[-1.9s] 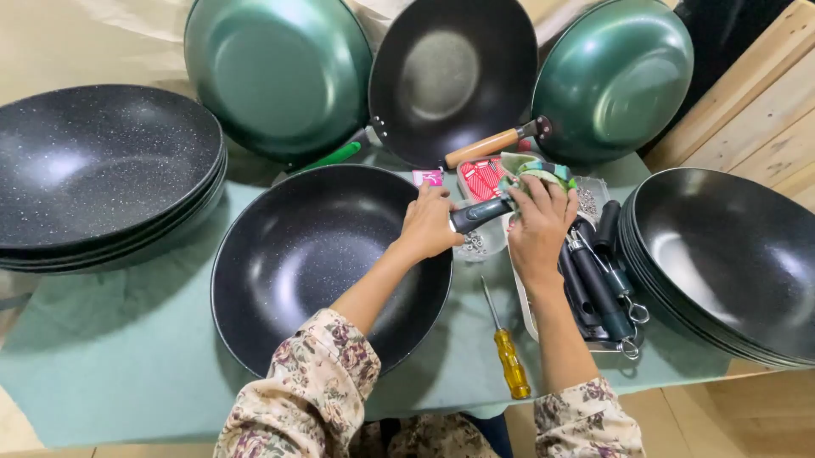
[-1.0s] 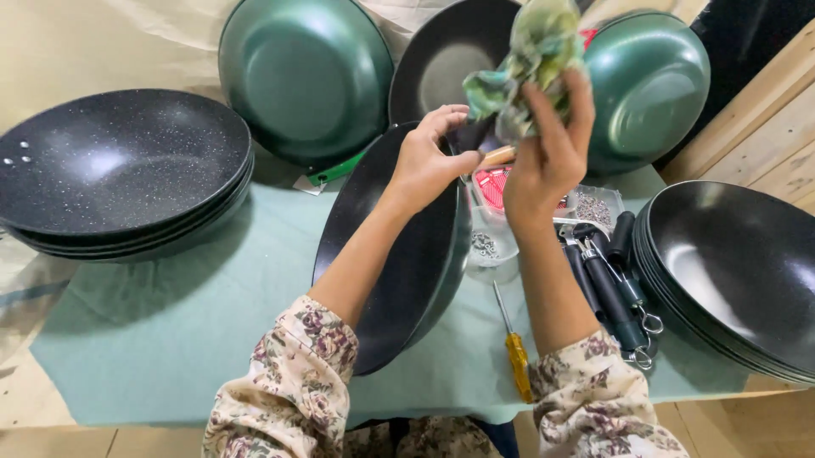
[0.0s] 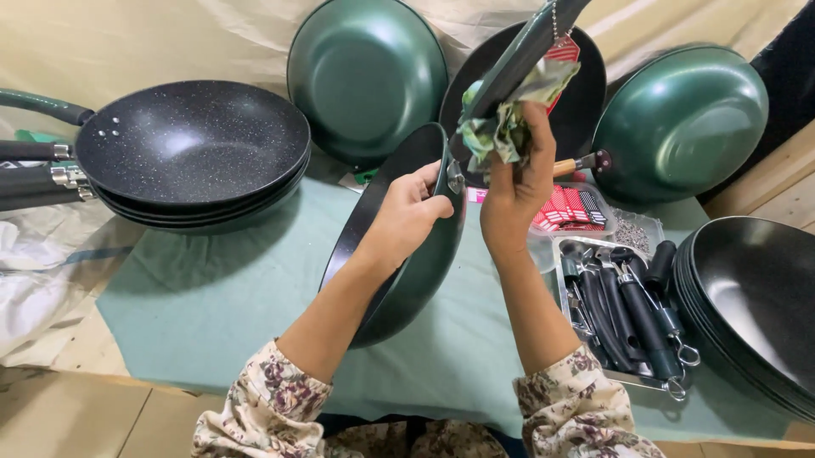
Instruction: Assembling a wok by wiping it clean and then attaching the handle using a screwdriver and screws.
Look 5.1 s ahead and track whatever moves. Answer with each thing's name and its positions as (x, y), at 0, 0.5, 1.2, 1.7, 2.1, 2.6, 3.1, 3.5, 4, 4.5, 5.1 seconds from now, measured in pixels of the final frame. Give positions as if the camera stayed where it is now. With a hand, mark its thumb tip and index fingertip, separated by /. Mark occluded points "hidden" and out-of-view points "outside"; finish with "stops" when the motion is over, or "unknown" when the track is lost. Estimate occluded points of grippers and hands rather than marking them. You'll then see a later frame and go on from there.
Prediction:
green wok with black interior and tagged handle: (405, 248) (438, 238) (431, 195) (432, 188) (425, 176) (417, 181) (412, 180) (413, 176) (413, 175) (399, 172) (393, 170)
green patterned cloth: (507, 114) (498, 138) (449, 183) (430, 188) (424, 165) (445, 58) (429, 54) (449, 83) (475, 122) (479, 129) (410, 192)
left hand: (450, 210)/(466, 163) (468, 179)/(473, 135) (415, 185)/(416, 144) (400, 183)/(408, 155) (370, 190)/(384, 168) (362, 204)/(374, 176) (343, 203)/(355, 178) (345, 200)/(355, 179) (352, 196)/(366, 178) (333, 190)/(342, 180) (329, 190)/(335, 175)
right hand: (502, 145)/(532, 109) (503, 180)/(487, 148) (432, 213)/(449, 185) (417, 218)/(428, 193) (415, 192)/(419, 167) (442, 82)/(436, 62) (439, 66)/(430, 55) (473, 175)/(466, 177) (464, 162)/(467, 130) (474, 149)/(475, 131) (391, 233)/(388, 203)

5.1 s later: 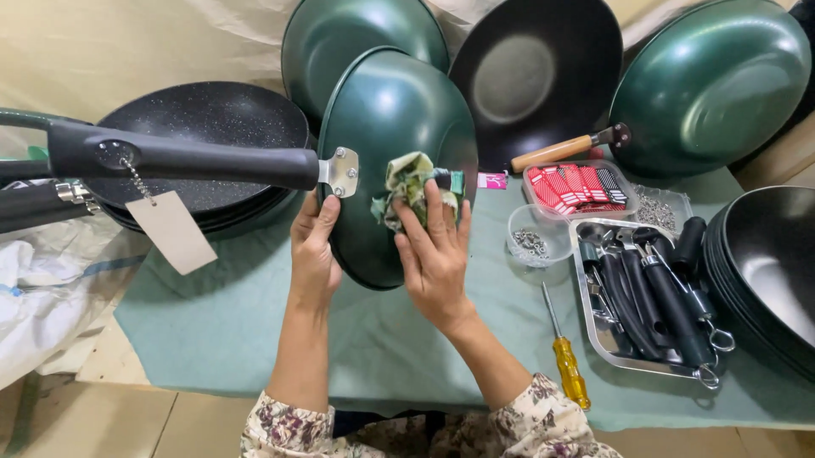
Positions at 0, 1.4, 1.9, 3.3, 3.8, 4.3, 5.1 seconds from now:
green wok with black interior and tagged handle: (397, 168) (406, 168) (393, 169) (404, 160) (425, 155) (432, 155) (479, 163)
green patterned cloth: (415, 191) (434, 184) (442, 132) (388, 204) (421, 157) (418, 196) (483, 239)
left hand: (334, 193)/(338, 178) (333, 207)/(337, 195) (328, 203)/(330, 183) (341, 201)/(346, 183) (371, 172)/(384, 159) (440, 200)/(400, 149) (461, 212)/(445, 153)
right hand: (399, 234)/(394, 203) (414, 232)/(409, 199) (417, 179)/(421, 142) (385, 251)/(369, 228) (404, 203)/(407, 185) (455, 215)/(435, 217) (422, 154)/(448, 137)

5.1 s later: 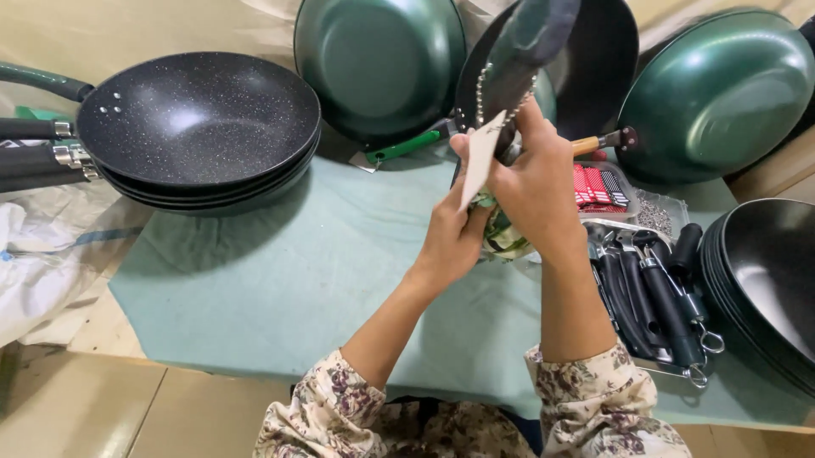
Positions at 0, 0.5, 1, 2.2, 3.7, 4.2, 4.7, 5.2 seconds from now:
green wok with black interior and tagged handle: (509, 153) (518, 168) (495, 179) (463, 176) (454, 183) (458, 199) (475, 198) (477, 187)
green patterned cloth: (504, 229) (432, 189) (542, 233) (512, 171) (441, 187) (477, 211) (446, 204) (441, 202)
left hand: (483, 201)/(473, 140) (407, 186)/(385, 152) (547, 236)/(547, 202) (521, 196)/(535, 158) (449, 204)/(442, 168) (485, 228)/(488, 191) (454, 221)/(449, 189) (449, 219)/(445, 183)
right hand: (456, 139)/(483, 123) (585, 147)/(604, 137) (595, 198)/(619, 187) (597, 196)/(612, 182) (550, 176)/(575, 141) (548, 211)/(546, 208) (562, 211)/(559, 189) (561, 228)/(557, 226)

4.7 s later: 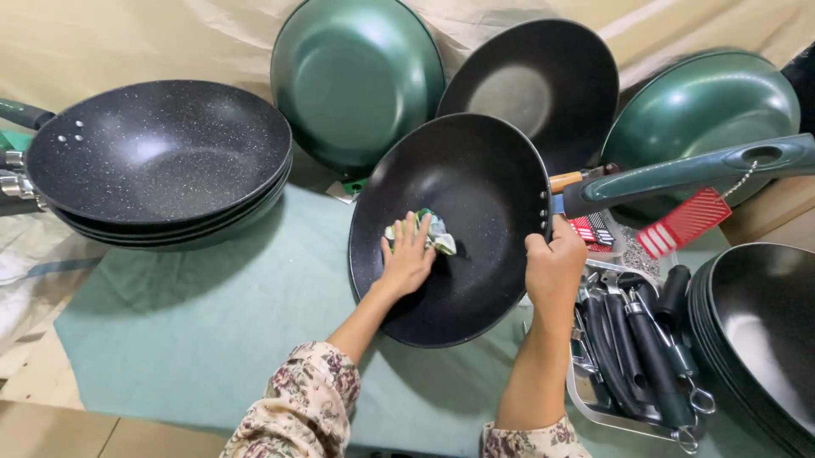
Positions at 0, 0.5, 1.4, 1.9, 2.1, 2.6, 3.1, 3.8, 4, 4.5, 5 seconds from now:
green patterned cloth: (424, 233) (417, 231) (488, 218) (409, 147) (402, 196) (450, 288) (398, 239) (491, 222) (440, 197) (456, 252) (387, 193)
left hand: (432, 250)/(428, 217) (426, 249)/(423, 211) (504, 241)/(506, 196) (420, 162)/(434, 133) (414, 216)/(417, 180) (457, 305)/(466, 271) (409, 259)/(414, 227) (501, 240)/(510, 199) (449, 217)/(451, 181) (463, 272)/(473, 235) (396, 208)/(410, 179)
right hand: (539, 246)/(537, 223) (537, 264)/(532, 262) (536, 263)/(534, 270) (536, 269)/(531, 271) (535, 268)/(532, 268) (543, 268)/(540, 263) (543, 275)/(542, 272) (545, 280)/(546, 277) stops

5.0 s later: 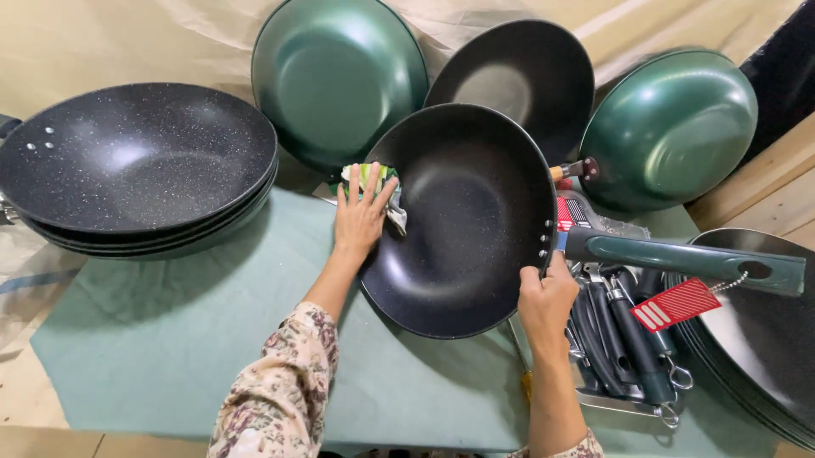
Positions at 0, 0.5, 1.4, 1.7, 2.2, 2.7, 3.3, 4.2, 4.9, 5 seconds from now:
green wok with black interior and tagged handle: (456, 220) (451, 217) (441, 221) (441, 227) (433, 266) (416, 267) (367, 235) (209, 151) (158, 129) (162, 132)
green patterned cloth: (377, 193) (389, 292) (490, 357) (467, 367) stops
left hand: (386, 208)/(398, 178) (396, 308)/(392, 275) (505, 389)/(501, 340) (485, 413)/(504, 381) (331, 238)/(329, 232) (292, 240)/(300, 237) (200, 305)/(209, 287) (151, 305)/(138, 295) (85, 235)/(57, 249) (87, 233)/(60, 246)
right hand: (536, 273)/(533, 271) (533, 268)/(534, 262) (525, 271)/(527, 272) (525, 271)/(530, 275) (518, 269)/(517, 255) (493, 248)/(492, 225) (433, 337)/(431, 323) (326, 199)/(322, 186) (240, 190)/(232, 174) (241, 190)/(233, 182)

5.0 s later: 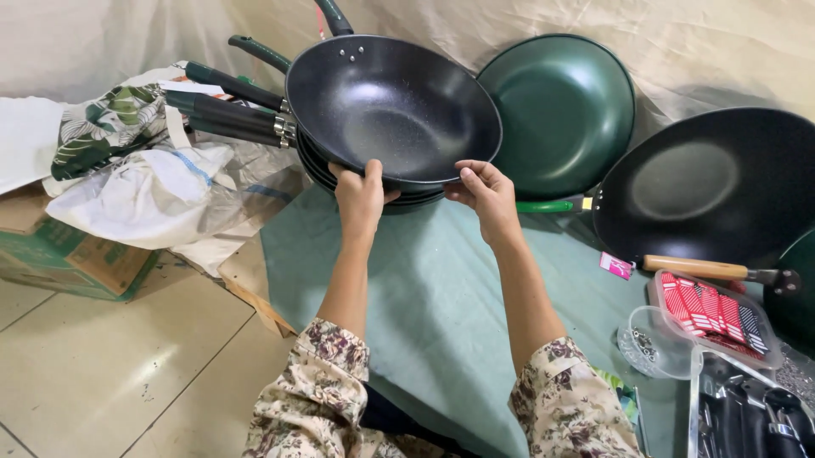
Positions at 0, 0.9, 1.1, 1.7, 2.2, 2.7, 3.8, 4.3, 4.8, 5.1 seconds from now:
green wok with black interior and tagged handle: (392, 109) (386, 131) (385, 133) (384, 122) (356, 117) stops
left hand: (373, 163)/(337, 166) (369, 170)/(327, 169) (369, 168)/(325, 169) (369, 165)/(331, 163) (487, 243)/(493, 228) (725, 370)/(738, 380) outside outside outside (695, 350)/(703, 334)
right hand: (463, 171)/(458, 163) (451, 181)/(451, 175) (450, 180)/(451, 177) (467, 210)/(467, 185) (562, 270)/(561, 251) outside outside outside outside outside

